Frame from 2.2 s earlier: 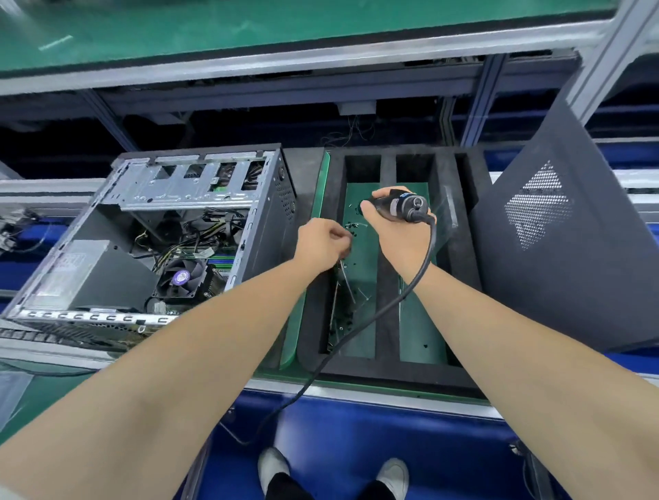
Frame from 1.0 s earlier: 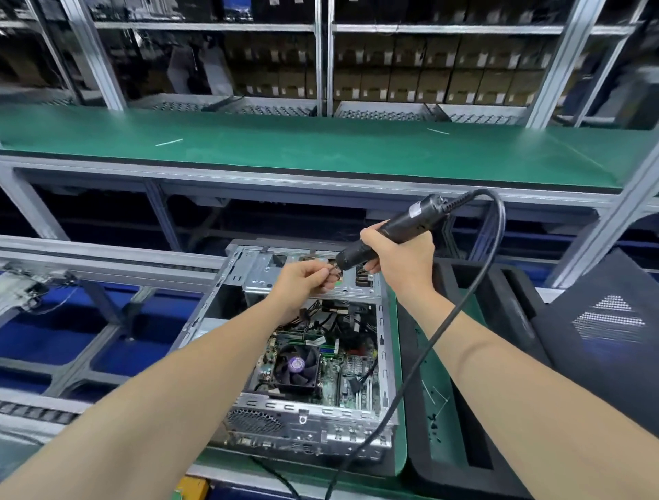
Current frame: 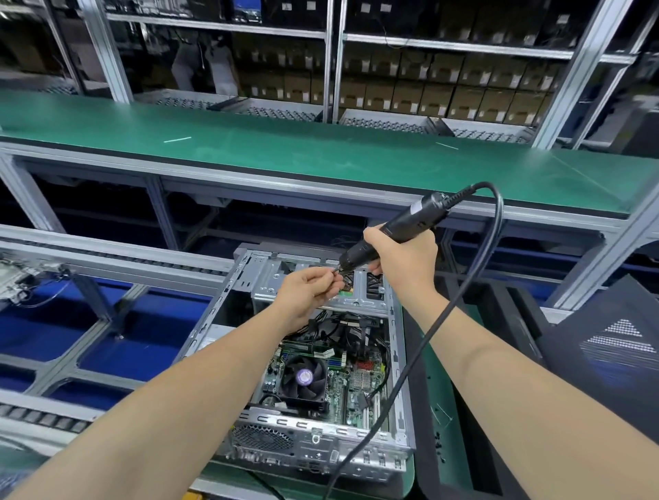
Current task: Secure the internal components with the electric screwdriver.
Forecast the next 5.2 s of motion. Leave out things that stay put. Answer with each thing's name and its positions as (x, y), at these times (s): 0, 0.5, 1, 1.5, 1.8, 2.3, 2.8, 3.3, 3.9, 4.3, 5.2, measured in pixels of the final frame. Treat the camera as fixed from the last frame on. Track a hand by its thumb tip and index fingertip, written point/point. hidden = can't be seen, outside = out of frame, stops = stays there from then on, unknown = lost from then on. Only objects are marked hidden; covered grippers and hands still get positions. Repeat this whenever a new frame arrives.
black corded electric screwdriver: (395, 230) (406, 230) (397, 230) (364, 237) (358, 237) (361, 236) (360, 235) (359, 236) (354, 237) (377, 231) (503, 341)
left hand: (332, 278)/(337, 275) (335, 280)/(342, 277) (333, 282)/(339, 281) (306, 300)/(305, 306) (333, 303)/(324, 313) (334, 301)/(325, 314) (338, 298)/(328, 309) (335, 298)/(328, 307) (326, 292)/(326, 300) (295, 295)/(289, 309) (430, 336)/(431, 324)
right hand: (369, 232)/(370, 235) (379, 231)/(385, 239) (371, 231)/(376, 239) (336, 228)/(357, 233) (330, 228)/(352, 235) (337, 230)/(355, 240) (336, 231)/(354, 238) (337, 234)/(354, 243) (331, 238)/(350, 246) (354, 232)/(367, 234) (494, 338)/(493, 325)

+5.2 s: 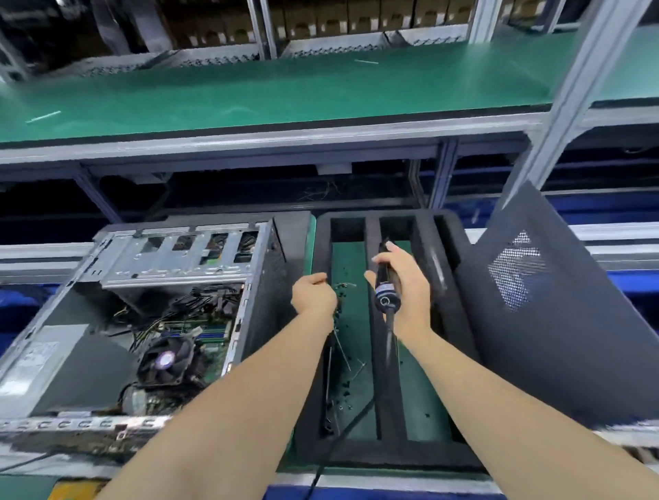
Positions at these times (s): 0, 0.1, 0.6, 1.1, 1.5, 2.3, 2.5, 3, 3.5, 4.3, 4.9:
black corded electric screwdriver: (385, 280) (382, 289) (369, 287) (368, 281) (370, 279) (302, 172) (257, 174) (228, 184) (220, 175) (219, 177) (226, 176)
left hand: (319, 288)/(324, 274) (315, 299)/(326, 287) (337, 282)/(338, 285) (355, 277)/(353, 283) (345, 264)/(354, 267) (265, 199)/(278, 197) (238, 204)/(252, 203) (212, 217)/(224, 213) (217, 226)/(227, 234) (188, 264)/(195, 286) (185, 261)/(195, 285)
right hand: (375, 279)/(375, 265) (371, 282)/(371, 271) (365, 268)/(378, 256) (359, 268)/(371, 254) (359, 271)/(368, 256) (271, 180)/(271, 171) (224, 178)/(228, 165) (205, 187)/(200, 177) (190, 181)/(209, 172) (202, 177)/(205, 162) (209, 177)/(213, 163)

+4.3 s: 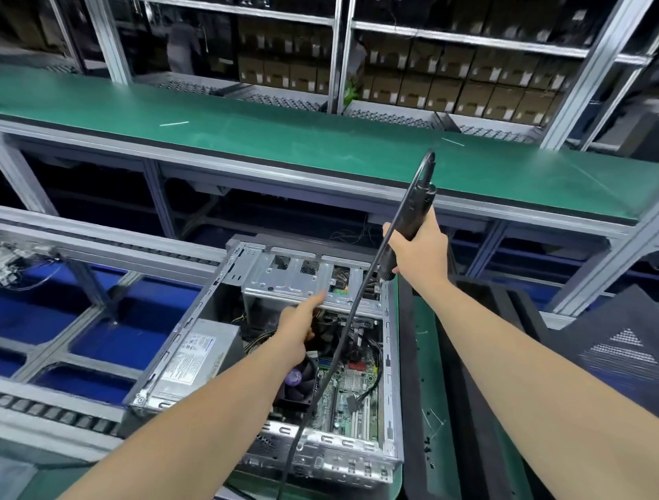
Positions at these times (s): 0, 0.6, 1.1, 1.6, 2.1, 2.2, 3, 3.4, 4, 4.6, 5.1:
left hand: (325, 291)/(312, 311) (325, 288)/(307, 309) (372, 272)/(361, 282) (380, 288)/(376, 287) (374, 285)/(375, 286) (375, 283)/(375, 286) (372, 282)/(372, 286) (371, 279)/(371, 285) (371, 278)/(371, 286) (360, 276)/(370, 273) (343, 263)/(347, 255)

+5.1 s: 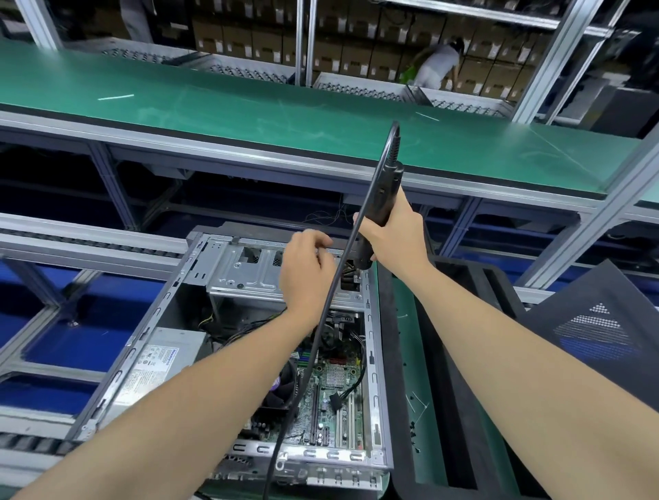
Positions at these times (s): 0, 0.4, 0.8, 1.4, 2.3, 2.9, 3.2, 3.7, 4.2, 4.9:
black corded electric screwdriver: (377, 212) (373, 211) (375, 209) (377, 212) (409, 213) (484, 222) (512, 255) (508, 283) (472, 294) (477, 301)
left hand: (319, 253)/(322, 246) (323, 295)/(310, 313) (330, 297)/(327, 294) (331, 296)/(326, 294) (321, 293)/(306, 294) (424, 296)/(410, 300) (429, 340)/(423, 341) (411, 345)/(410, 345) (403, 334)/(397, 328) (410, 333)/(406, 330)
right hand: (355, 212)/(371, 200) (355, 213)/(368, 199) (354, 210)/(369, 196) (356, 212)/(372, 200) (385, 207)/(405, 204) (460, 219)/(481, 209) (490, 255)/(506, 248) (487, 281)/(503, 273) (449, 300)/(464, 295) (460, 302)/(467, 297)

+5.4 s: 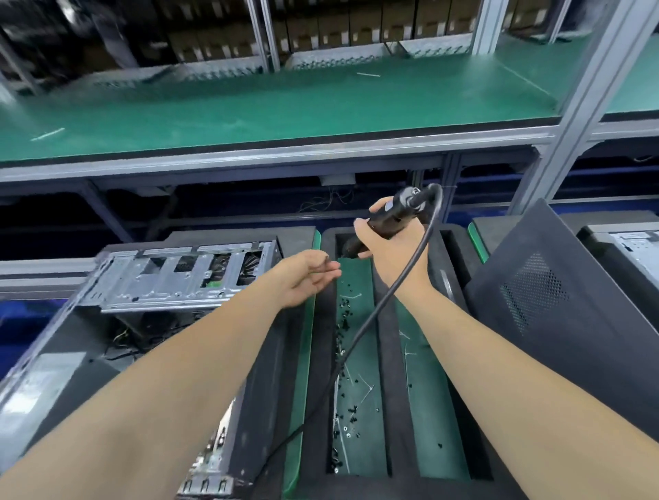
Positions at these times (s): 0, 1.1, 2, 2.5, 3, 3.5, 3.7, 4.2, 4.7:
black corded electric screwdriver: (384, 222) (355, 197) (392, 281) (368, 282) (364, 284) (395, 256) (405, 240) (397, 236) (396, 238)
left hand: (326, 262)/(328, 259) (318, 289)/(322, 298) (324, 307)/(328, 303) (317, 304)/(325, 304) (316, 304)/(324, 304) (343, 308)/(336, 300) (358, 296)/(352, 287) (350, 285)/(353, 283) (341, 290)/(348, 288)
right hand: (356, 223)/(370, 221) (319, 194)/(336, 189) (369, 283)/(381, 280) (349, 285)/(361, 286) (344, 286)/(357, 289) (371, 259)/(384, 260) (378, 242)/(389, 247) (372, 236)/(383, 233) (371, 240)/(385, 240)

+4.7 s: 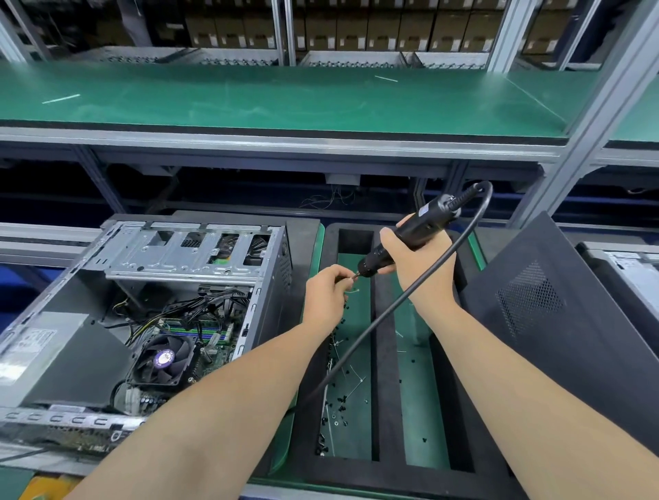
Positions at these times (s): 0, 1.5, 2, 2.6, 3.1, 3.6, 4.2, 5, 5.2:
black corded electric screwdriver: (408, 234) (403, 217) (253, 153) (245, 166) (242, 170) (247, 175) (245, 179) (252, 170) (274, 162)
left hand: (345, 281)/(353, 280) (352, 273)/(354, 266) (185, 261)/(165, 278) (214, 265)/(220, 268) (213, 266)/(222, 269) (215, 267)/(220, 270) (214, 268)/(219, 269) (208, 264)/(214, 277) (195, 265)/(150, 285)
right hand: (384, 233)/(396, 235) (376, 214)/(392, 207) (223, 146)/(249, 129) (224, 163)/(239, 159) (222, 166)/(237, 159) (227, 173)/(241, 161) (222, 180)/(237, 157) (228, 175)/(240, 161) (248, 163)/(267, 156)

